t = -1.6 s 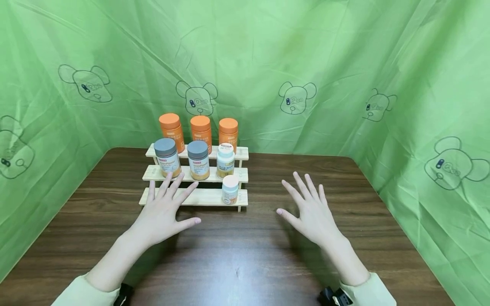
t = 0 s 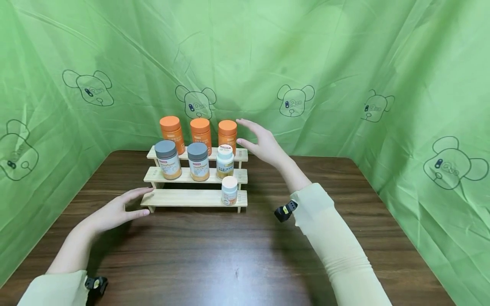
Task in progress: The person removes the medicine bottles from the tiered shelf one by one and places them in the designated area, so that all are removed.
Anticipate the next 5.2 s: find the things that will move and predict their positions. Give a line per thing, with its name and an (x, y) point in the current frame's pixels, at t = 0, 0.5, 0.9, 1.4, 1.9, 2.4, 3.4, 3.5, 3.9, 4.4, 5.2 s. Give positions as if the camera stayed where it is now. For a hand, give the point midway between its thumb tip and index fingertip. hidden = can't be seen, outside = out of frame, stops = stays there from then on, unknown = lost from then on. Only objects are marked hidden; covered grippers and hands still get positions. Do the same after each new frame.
orange medicine bottle: (227, 135) (227, 135) (227, 135) (228, 136) (237, 136) (252, 137) (273, 157) (273, 159) (271, 164) (270, 164) (263, 162)
right hand: (235, 130) (229, 130) (225, 128) (226, 127) (237, 123) (256, 124) (279, 148) (279, 149) (277, 155) (277, 155) (280, 140)

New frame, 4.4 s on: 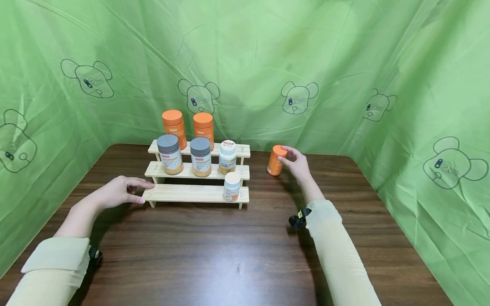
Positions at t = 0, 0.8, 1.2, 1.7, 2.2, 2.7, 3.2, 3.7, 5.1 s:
orange medicine bottle: (204, 130) (204, 130) (204, 130) (204, 130) (204, 130) (204, 130) (204, 130) (204, 129) (216, 121)
right hand: (280, 152) (284, 137) (278, 126) (261, 112) (237, 109) (215, 113) (202, 116) (198, 117) (211, 106)

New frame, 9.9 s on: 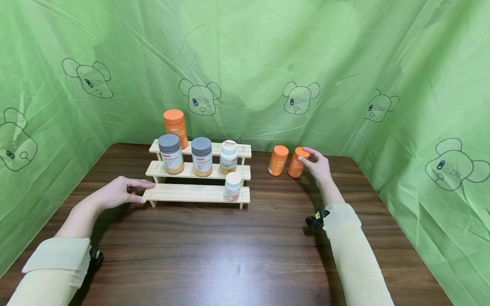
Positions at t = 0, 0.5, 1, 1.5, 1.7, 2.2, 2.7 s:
right hand: (301, 153) (304, 145) (305, 132) (299, 120) (294, 115) (278, 105) (255, 103)

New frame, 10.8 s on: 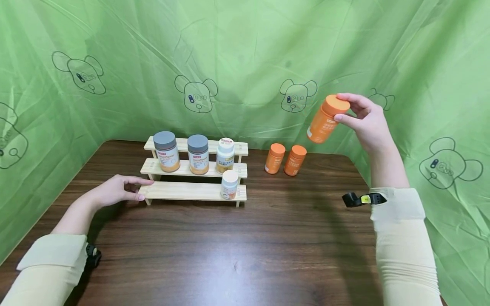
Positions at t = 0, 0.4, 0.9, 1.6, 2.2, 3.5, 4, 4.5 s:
orange medicine bottle: (327, 119) (332, 127) (330, 139) (323, 156) (314, 162) stops
right hand: (337, 106) (341, 115) (339, 129) (330, 147) (320, 154) (322, 149) (322, 142) (317, 137)

